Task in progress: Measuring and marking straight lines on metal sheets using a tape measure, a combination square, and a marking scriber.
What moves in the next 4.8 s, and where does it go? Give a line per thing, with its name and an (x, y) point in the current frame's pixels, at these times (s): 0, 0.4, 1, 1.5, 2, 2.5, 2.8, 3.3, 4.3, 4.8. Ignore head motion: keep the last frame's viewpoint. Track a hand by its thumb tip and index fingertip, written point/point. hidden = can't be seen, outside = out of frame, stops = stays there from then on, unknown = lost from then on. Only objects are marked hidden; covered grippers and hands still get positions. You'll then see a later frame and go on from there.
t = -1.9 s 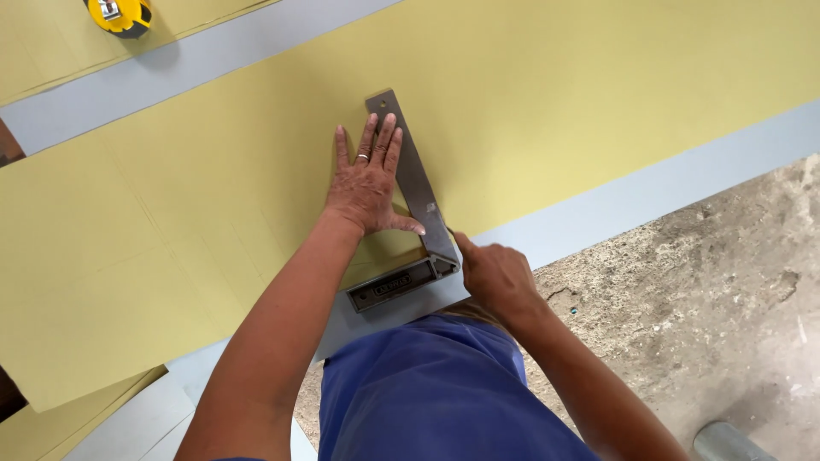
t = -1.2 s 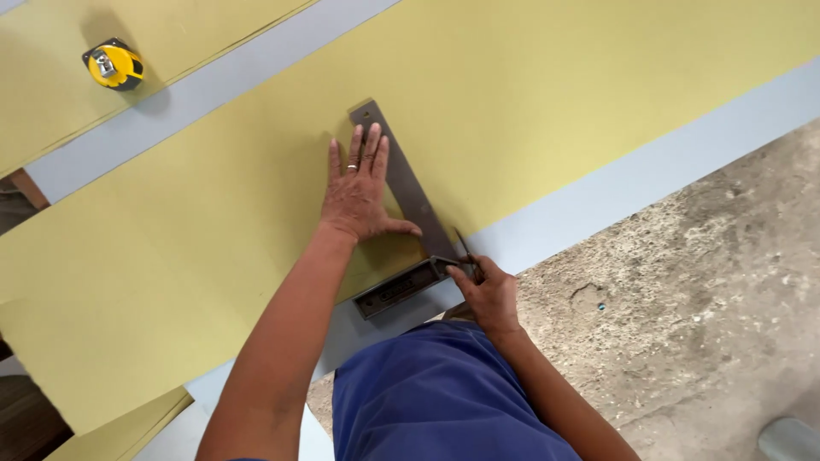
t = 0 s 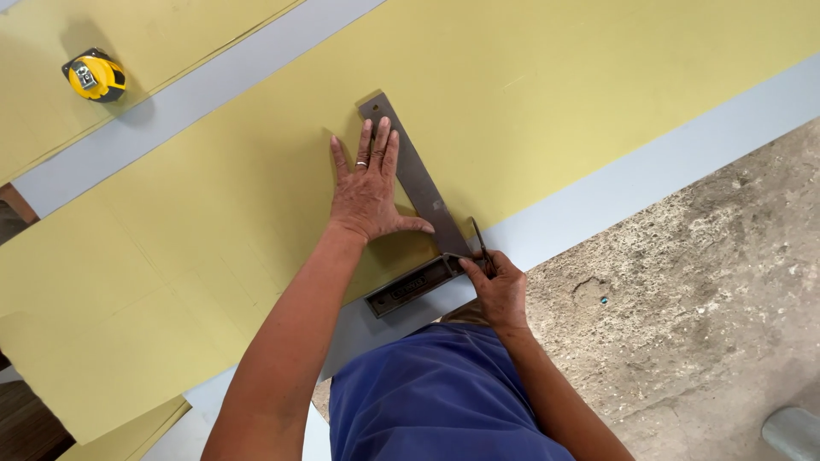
metal try square: (429, 205) (429, 206) (431, 204) (430, 206) (445, 198) (456, 190) stops
thin metal scriber: (484, 250) (451, 190) (437, 169) (482, 254) (499, 246) (512, 241) (514, 239) (513, 240) (457, 130) (502, 226)
left hand: (432, 237)/(389, 131) (430, 239)/(389, 130) (430, 239)/(389, 131) (432, 239)/(391, 131) (445, 229)/(404, 122) (461, 223)/(419, 113) stops
right hand: (463, 262)/(472, 258) (456, 201)/(453, 177) (450, 183)/(434, 171) (496, 270)/(482, 253) (478, 256)/(488, 252) (491, 251)/(499, 247) (492, 249)/(499, 245) (493, 249)/(499, 246) (471, 143)/(456, 126) (519, 247)/(505, 224)

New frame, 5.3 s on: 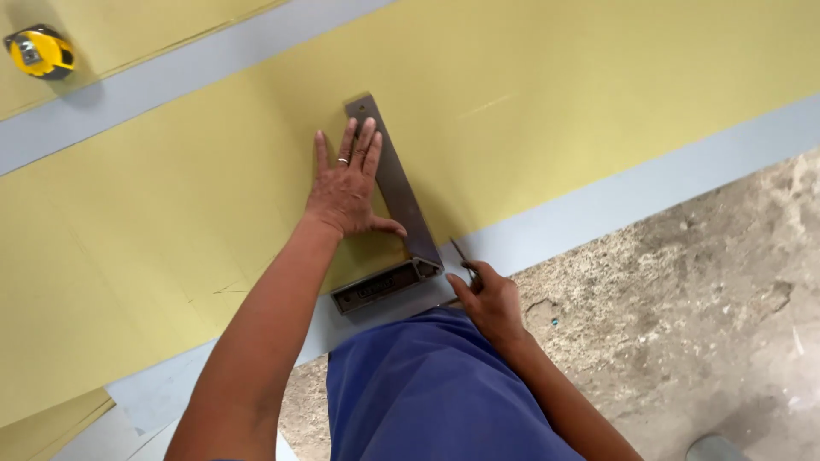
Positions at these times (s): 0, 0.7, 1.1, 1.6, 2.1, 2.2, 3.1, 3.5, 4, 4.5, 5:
metal try square: (404, 210) (434, 196) stops
thin metal scriber: (466, 262) (478, 247) (471, 250) (474, 245) (474, 245) (474, 244) (476, 245) (483, 245) (440, 153) (461, 207) (479, 251)
left hand: (403, 245)/(375, 135) (434, 230)/(405, 120) (429, 223)/(401, 125) (432, 207)/(392, 123) (432, 203)/(390, 123) (432, 203)/(390, 124) (432, 203)/(404, 126) (430, 205)/(405, 129) (431, 230)/(401, 127) stops
right hand: (451, 281)/(465, 265) (461, 256)/(473, 254) (460, 262)/(472, 261) (457, 257)/(470, 259) (458, 258)/(469, 259) (458, 257)/(469, 258) (459, 258)/(468, 258) (474, 251)/(481, 242) (445, 159)/(437, 145) (473, 221)/(463, 212) (490, 269)/(480, 253)

